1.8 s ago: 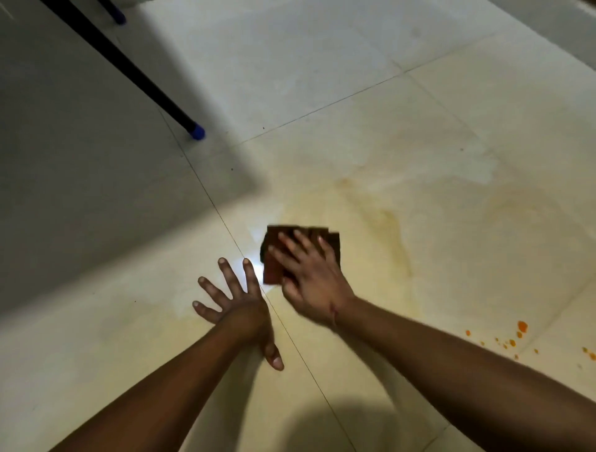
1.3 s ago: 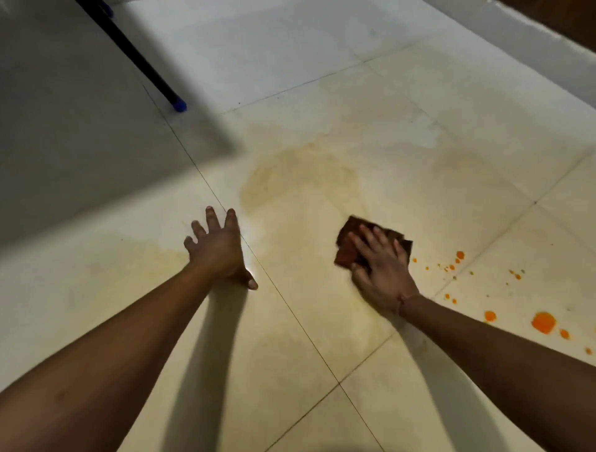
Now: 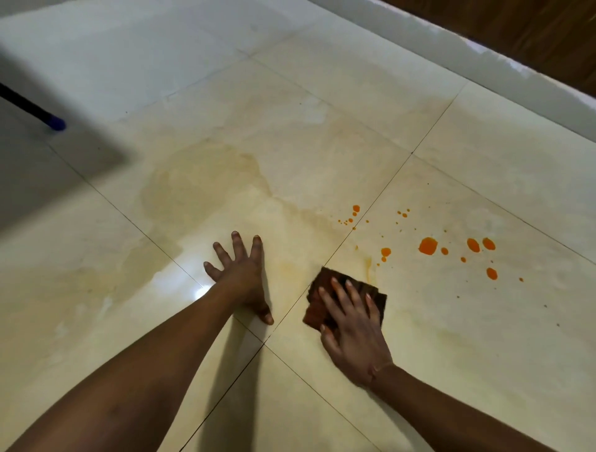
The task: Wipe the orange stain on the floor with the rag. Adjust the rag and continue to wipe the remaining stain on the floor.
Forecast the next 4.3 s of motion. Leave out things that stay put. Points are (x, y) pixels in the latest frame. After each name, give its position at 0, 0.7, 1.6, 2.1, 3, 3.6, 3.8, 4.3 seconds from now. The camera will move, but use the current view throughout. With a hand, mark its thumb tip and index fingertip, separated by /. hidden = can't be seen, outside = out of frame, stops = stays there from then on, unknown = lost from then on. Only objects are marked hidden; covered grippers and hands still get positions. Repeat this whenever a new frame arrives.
dark brown rag: (345, 299) (299, 449) hidden hidden hidden (578, 162) (530, 220) (483, 231)
left hand: (273, 321)/(253, 235) (243, 422)/(227, 383) unknown
right hand: (323, 326)/(323, 286) (297, 408)/(274, 390) unknown

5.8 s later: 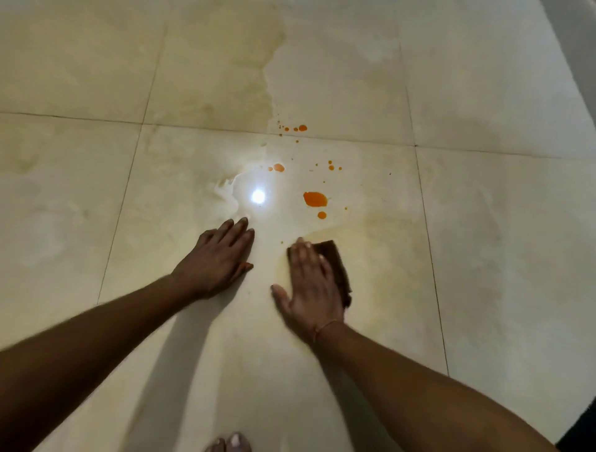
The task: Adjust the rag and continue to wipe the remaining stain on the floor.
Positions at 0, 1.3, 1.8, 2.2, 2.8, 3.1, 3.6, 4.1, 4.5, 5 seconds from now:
dark brown rag: (320, 274) (291, 279) (302, 244) (271, 205) (317, 176) (285, 202) (316, 177) (304, 139) (281, 158) (251, 125)
left hand: (249, 263)/(244, 235) (203, 205)/(194, 188) (204, 211)/(195, 192) (211, 188)/(203, 169) (207, 187)/(203, 169) (206, 186)/(203, 169) (204, 186)/(203, 171) (202, 185)/(203, 169) (133, 182)/(124, 169) (115, 181)/(105, 167)
right hand: (277, 280)/(297, 244) (254, 310)/(256, 267) (271, 262)/(278, 223) (237, 222)/(248, 187) (284, 183)/(298, 151) (255, 226)/(259, 190) (288, 190)/(296, 158) (275, 143)/(287, 117) (250, 169)/(257, 138) (217, 131)/(230, 105)

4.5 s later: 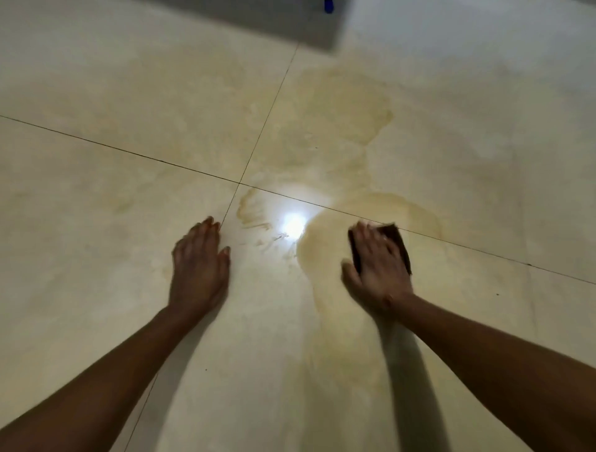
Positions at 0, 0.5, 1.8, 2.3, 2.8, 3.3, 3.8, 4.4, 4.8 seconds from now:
dark brown rag: (381, 253) (352, 208) (465, 290) (479, 350) (474, 311) (449, 242) (412, 173) (392, 233) (400, 297)
left hand: (223, 248)/(214, 228) (203, 240)/(195, 221) (315, 247)/(301, 221) (385, 264)/(371, 237) (334, 206)/(313, 186) (313, 204)/(304, 183) (306, 202)/(304, 184) stops
right hand: (345, 258)/(357, 223) (316, 207)/(333, 180) (428, 278)/(450, 252) (432, 350)/(450, 311) (432, 307)/(454, 275) (414, 242)/(431, 217) (382, 171)/(396, 152) (362, 248)/(365, 213) (365, 316)/(368, 274)

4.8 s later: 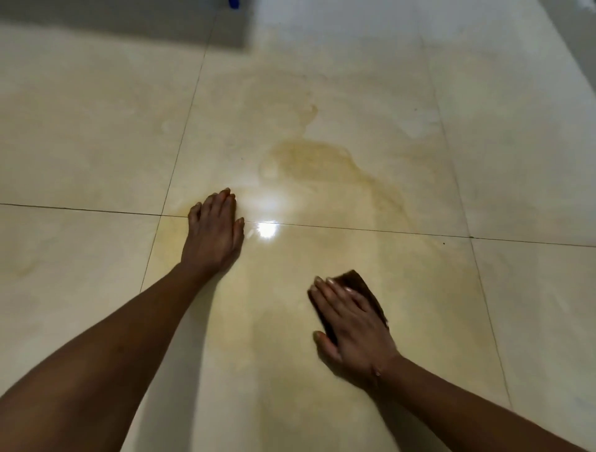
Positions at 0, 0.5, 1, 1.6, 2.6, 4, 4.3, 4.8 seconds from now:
dark brown rag: (348, 305) (298, 325) (231, 309) (235, 291) (466, 357) (219, 421) (259, 412) outside
left hand: (239, 221)/(229, 202) (128, 290)/(109, 276) (111, 308)/(104, 282) (106, 310)/(102, 284) (342, 324)/(338, 295) (126, 362)/(116, 331) (126, 362)/(116, 330) outside/(106, 427)
right hand: (316, 333)/(313, 287) (271, 368)/(258, 319) (211, 350)/(192, 308) (195, 314)/(201, 268) (425, 333)/(453, 312) outside/(172, 411) outside/(216, 402) outside

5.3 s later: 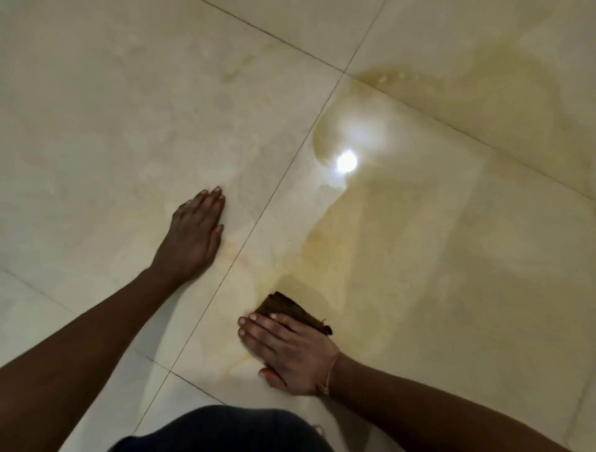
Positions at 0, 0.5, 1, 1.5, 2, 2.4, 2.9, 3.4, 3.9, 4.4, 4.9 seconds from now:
dark brown rag: (289, 323) (256, 326) (237, 307) (264, 329) (277, 314) (236, 333) (240, 281) (313, 178) (309, 171) (300, 199) (384, 185)
left hand: (220, 227)/(220, 200) (215, 224)/(221, 199) (167, 286)/(153, 257) (173, 262)/(160, 240) (206, 215)/(202, 192) (144, 262)/(132, 237) (144, 264)/(133, 240) (223, 201)/(213, 177) (221, 200)/(214, 177) (220, 200)/(213, 177) (306, 168)/(295, 145)
right hand: (263, 369)/(245, 329) (243, 372)/(217, 340) (216, 351)/(196, 314) (254, 379)/(224, 348) (256, 361)/(236, 322) (222, 389)/(199, 347) (221, 324)/(207, 289) (276, 197)/(279, 158) (265, 186)/(277, 148) (278, 241)/(264, 203) (353, 192)/(350, 163)

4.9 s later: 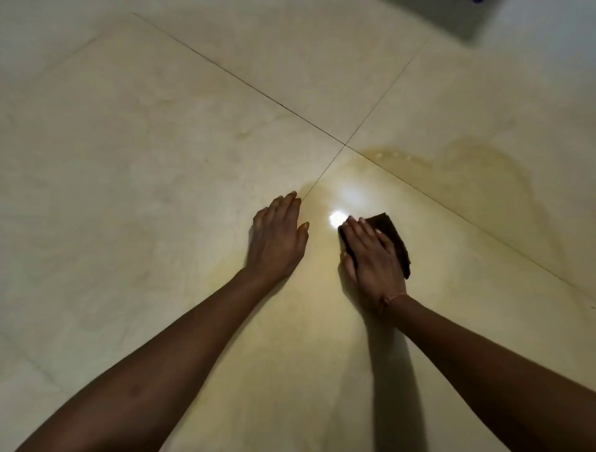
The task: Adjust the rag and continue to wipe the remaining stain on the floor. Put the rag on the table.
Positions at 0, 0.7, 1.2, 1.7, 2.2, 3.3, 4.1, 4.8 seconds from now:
dark brown rag: (376, 248) outside hidden hidden hidden hidden hidden hidden
left hand: (303, 224)/(295, 200) (431, 362)/(416, 358) unknown
right hand: (346, 251)/(344, 223) outside unknown

